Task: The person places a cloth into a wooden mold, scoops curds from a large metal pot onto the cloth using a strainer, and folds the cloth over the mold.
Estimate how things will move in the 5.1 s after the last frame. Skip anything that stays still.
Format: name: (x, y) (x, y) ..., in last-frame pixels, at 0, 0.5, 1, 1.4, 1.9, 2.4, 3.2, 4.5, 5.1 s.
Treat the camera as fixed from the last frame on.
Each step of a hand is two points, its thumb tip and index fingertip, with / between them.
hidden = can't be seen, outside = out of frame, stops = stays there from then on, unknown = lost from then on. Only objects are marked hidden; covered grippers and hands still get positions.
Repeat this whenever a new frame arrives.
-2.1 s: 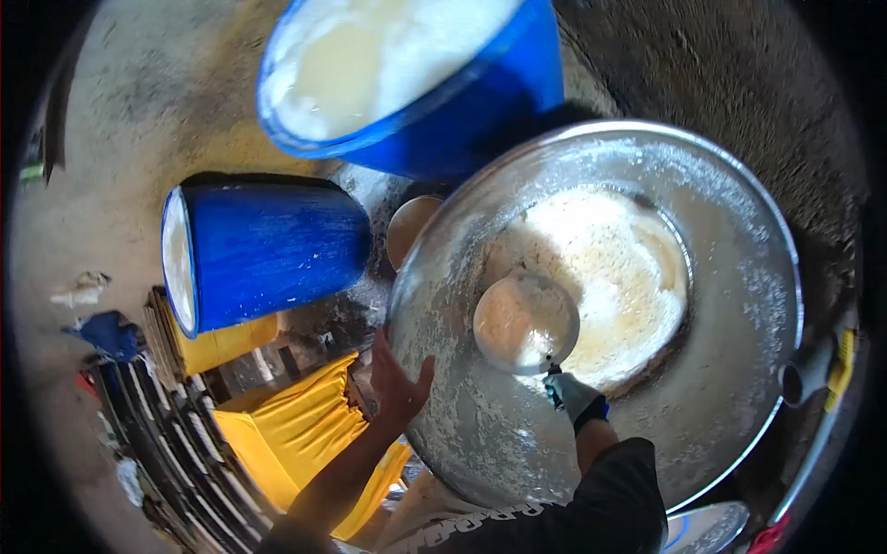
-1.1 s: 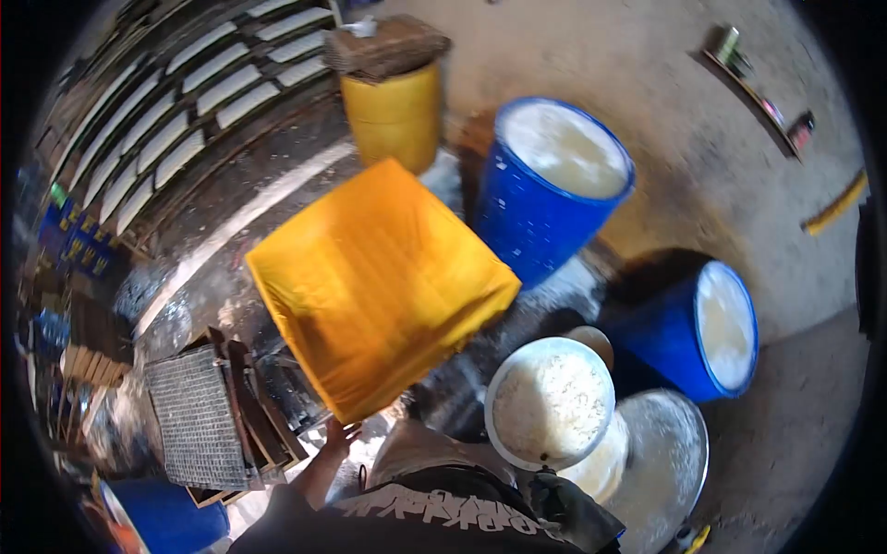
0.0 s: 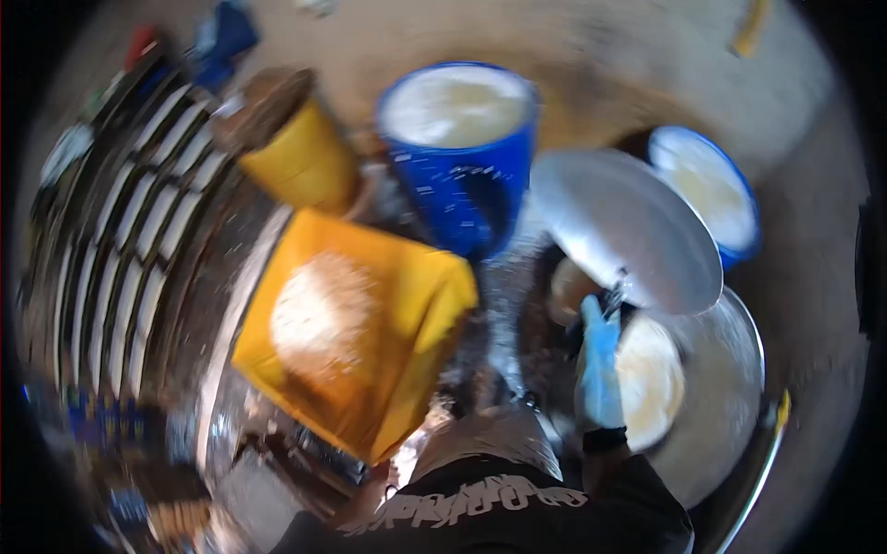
round metal strainer scoop with handle: (626, 231) (702, 406) (659, 355) (647, 348) (659, 378) (503, 351) (343, 219) (673, 365) (676, 351)
left hand: (403, 459)/(396, 446) (589, 336)/(588, 325) (654, 322)/(658, 292) (662, 323)/(660, 291) (554, 373)/(544, 363) (328, 444)/(347, 432) (307, 411)/(318, 402) (662, 322)/(670, 289) (672, 316)/(667, 285)
right hand: (589, 297)/(591, 297) (669, 421)/(671, 424) (642, 372)/(640, 375) (633, 384)/(635, 389) (653, 437)/(654, 440) (522, 421)/(525, 424) (381, 273)/(389, 278) (652, 375)/(651, 379) (664, 403)/(666, 407)

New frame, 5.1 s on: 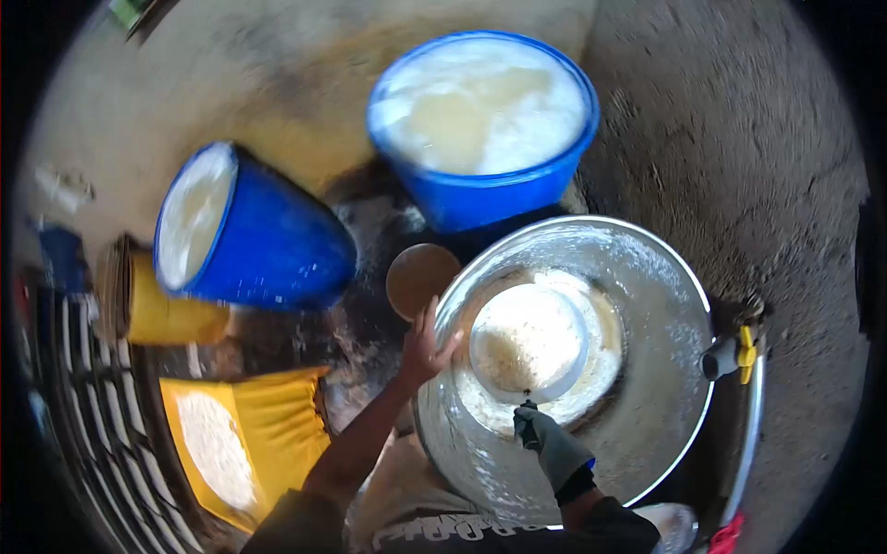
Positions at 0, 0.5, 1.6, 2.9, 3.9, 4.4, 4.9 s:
round metal strainer scoop with handle: (528, 343) (364, 469) (143, 371) (579, 336) (378, 448) (214, 478) (194, 442)
left hand: (460, 338)/(432, 300) (356, 512)/(351, 506) (237, 528)/(228, 534) (460, 330)/(441, 297) (345, 503)/(349, 505) (281, 540)/(298, 526) (280, 539)/(295, 522)
right hand: (535, 417)/(537, 423) (377, 502)/(378, 510) (191, 423)/(193, 415) (551, 364)/(556, 371) (415, 512)/(418, 518) (256, 518)/(260, 523) (227, 469)/(231, 474)

